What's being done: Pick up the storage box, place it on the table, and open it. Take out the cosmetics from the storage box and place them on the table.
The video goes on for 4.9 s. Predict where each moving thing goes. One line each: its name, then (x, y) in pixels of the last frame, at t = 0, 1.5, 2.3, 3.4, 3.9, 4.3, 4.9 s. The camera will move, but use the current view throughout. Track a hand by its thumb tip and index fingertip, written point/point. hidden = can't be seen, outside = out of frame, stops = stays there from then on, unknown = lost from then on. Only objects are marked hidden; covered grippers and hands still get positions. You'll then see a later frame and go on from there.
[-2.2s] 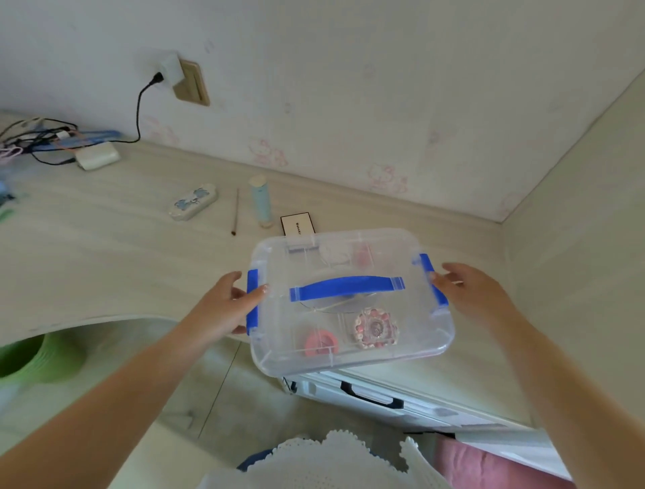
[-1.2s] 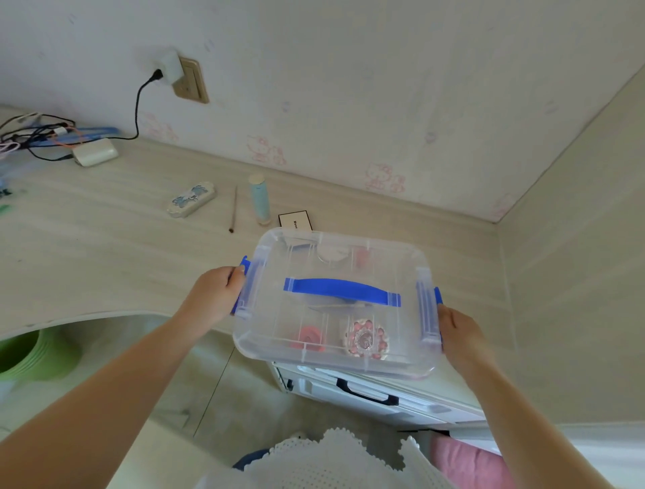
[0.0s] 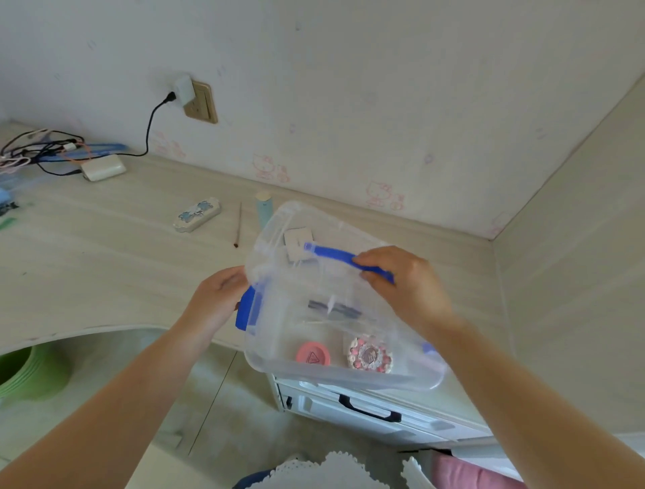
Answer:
clear box lid with blue handle: (345, 272) (530, 225) (466, 283) (460, 286) stops
round pink and white cake-shaped compact: (369, 355) (369, 355) (369, 355) (354, 289) (257, 264) (208, 279) (207, 253)
small round pink blush compact: (312, 355) (312, 355) (312, 355) (312, 355) (306, 357) (306, 333) (244, 244)
left hand: (255, 275)/(264, 277) (454, 224)/(435, 205) (365, 327)/(373, 311) (353, 312)/(367, 266) (263, 289)/(268, 235) (213, 296)/(215, 253) (212, 264)/(201, 232)
right hand: (365, 272)/(353, 261) (560, 274)/(575, 263) (477, 325)/(487, 319) (500, 306)/(504, 294) (332, 352)/(308, 354) (316, 349)/(291, 313) (246, 259)/(242, 232)

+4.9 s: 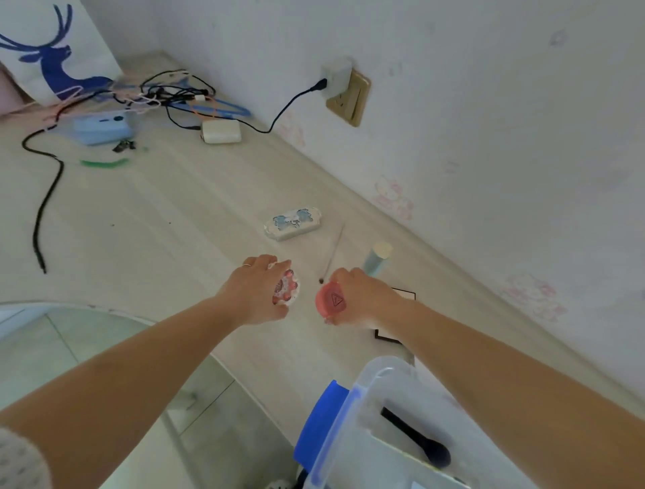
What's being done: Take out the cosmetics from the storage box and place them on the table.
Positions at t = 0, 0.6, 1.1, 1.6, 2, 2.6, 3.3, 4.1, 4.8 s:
round pink and white cake-shaped compact: (283, 287) (265, 273) (256, 273) stops
small round pink blush compact: (331, 300) (310, 299) stops
black makeup brush: (416, 438) (416, 438) (416, 438) (416, 438) (420, 429) (416, 426) (340, 303) (335, 327) (334, 326)
thin pale yellow eyebrow pencil: (418, 462) (418, 462) (418, 462) (418, 462) (407, 444) (405, 465) (457, 304) (364, 325) (359, 323)
left hand: (286, 307)/(286, 259) (275, 288)/(255, 247) (330, 277)/(334, 266) (431, 428)/(429, 417) (396, 421)/(402, 418) (395, 421)/(395, 420) (343, 335)/(339, 324) (333, 339)/(330, 337) (338, 330)/(330, 321)
right hand: (325, 321)/(332, 279) (309, 316)/(317, 281) (371, 301)/(371, 267) (455, 487)/(443, 445) (447, 474)/(431, 438) (466, 486)/(450, 454) (499, 366)/(489, 351) (393, 362)/(397, 362) (397, 349)/(402, 359)

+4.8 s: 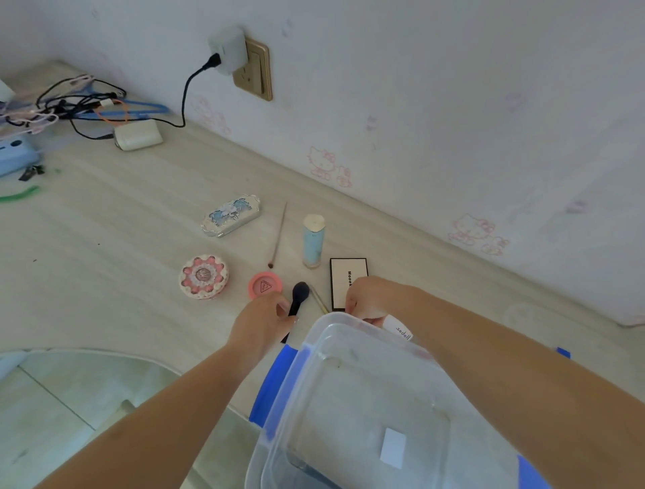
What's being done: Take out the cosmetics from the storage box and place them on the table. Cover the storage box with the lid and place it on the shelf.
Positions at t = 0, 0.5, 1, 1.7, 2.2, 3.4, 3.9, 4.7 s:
clear box lid with blue handle: (564, 354) (564, 354) (564, 354) (558, 404) (576, 388) (499, 297) (425, 447) (403, 433)
black makeup brush: (293, 310) (297, 294) stops
left hand: (295, 314)/(287, 306) (385, 245)/(382, 245) (557, 350)/(557, 351) (538, 369)/(507, 325) (545, 343)/(533, 329) (346, 187)/(375, 219) (303, 386)/(303, 387) (300, 384)/(289, 384)
right hand: (357, 318)/(363, 327) (476, 298)/(478, 292) outside (602, 453)/(624, 436) (610, 448)/(636, 430) outside outside outside

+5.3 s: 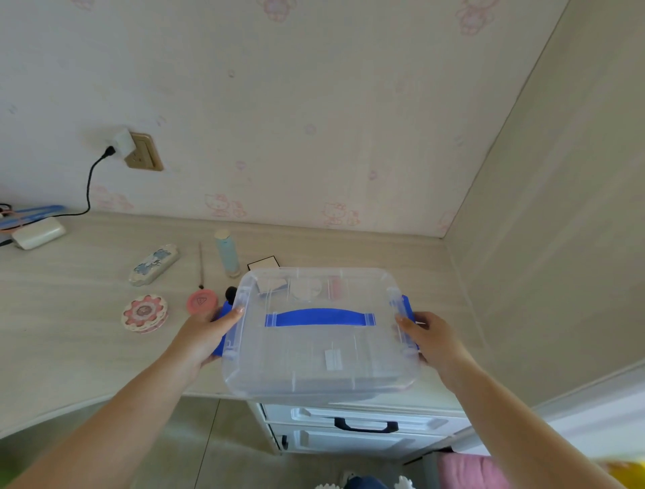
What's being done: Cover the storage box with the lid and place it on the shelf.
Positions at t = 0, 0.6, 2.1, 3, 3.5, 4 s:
clear plastic storage box with blue latches: (319, 338) (324, 336) (370, 229) hidden hidden outside
clear box lid with blue handle: (319, 325) (322, 324) (382, 196) hidden hidden hidden
left hand: (246, 306)/(246, 314) (253, 308)/(250, 311) (256, 204)/(281, 211) unknown
right hand: (395, 314)/(395, 321) (390, 313)/(398, 330) (502, 125)/(497, 122) unknown

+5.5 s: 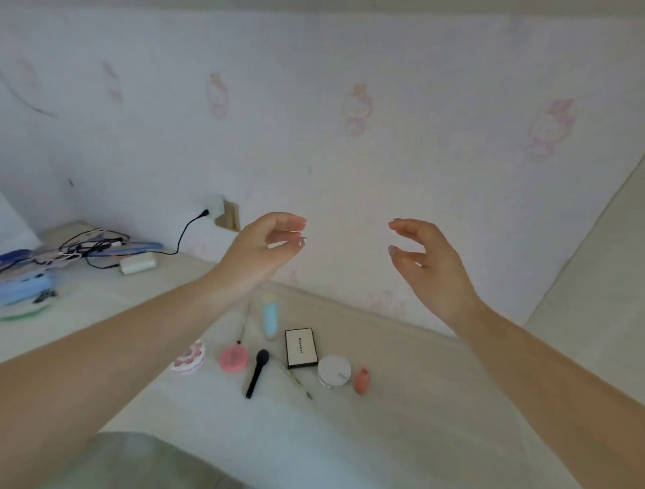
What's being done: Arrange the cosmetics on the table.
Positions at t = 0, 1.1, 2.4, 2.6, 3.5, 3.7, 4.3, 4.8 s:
round white powder compact with mirror: (334, 370) (334, 370) (334, 370) (338, 374) (303, 352) (274, 340) (176, 307) (157, 299)
left hand: (301, 241)/(306, 225) (167, 287)/(172, 278) (254, 363)/(260, 356) (276, 370)/(285, 360) (276, 352)/(291, 340) (239, 343)/(261, 338) (140, 309)/(157, 307) (126, 296)/(140, 294)
right hand: (389, 246)/(390, 224) (228, 305)/(230, 289) (281, 373)/(279, 361) (304, 381)/(321, 360) (268, 360)/(290, 329) (236, 354)/(258, 318) (137, 312)/(144, 301) (126, 296)/(127, 292)

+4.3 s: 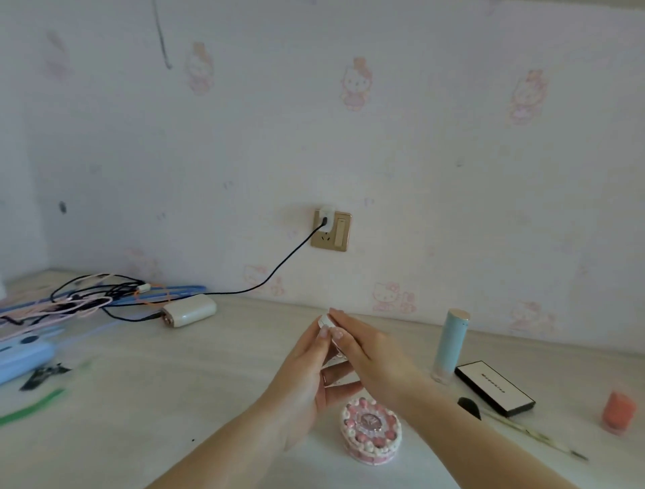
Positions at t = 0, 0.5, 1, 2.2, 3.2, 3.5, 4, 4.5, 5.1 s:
round white powder compact with mirror: (331, 333) (264, 330) (258, 322) (258, 310) (271, 333) (264, 335) (265, 345) (260, 343) (259, 345)
left hand: (333, 325)/(357, 319) (265, 319)/(288, 315) (259, 309)/(275, 306) (248, 301)/(270, 295) (249, 314)/(273, 325) (272, 336)/(256, 326) (271, 365)/(255, 348) (266, 360)/(244, 324) (338, 372)/(328, 335)
right hand: (333, 329)/(323, 316) (271, 318)/(258, 316) (264, 317)/(254, 310) (246, 330)/(268, 283) (302, 272)/(296, 295) (298, 294)/(294, 318) (297, 306)/(294, 331) (310, 302)/(310, 313) (375, 336)/(365, 337)

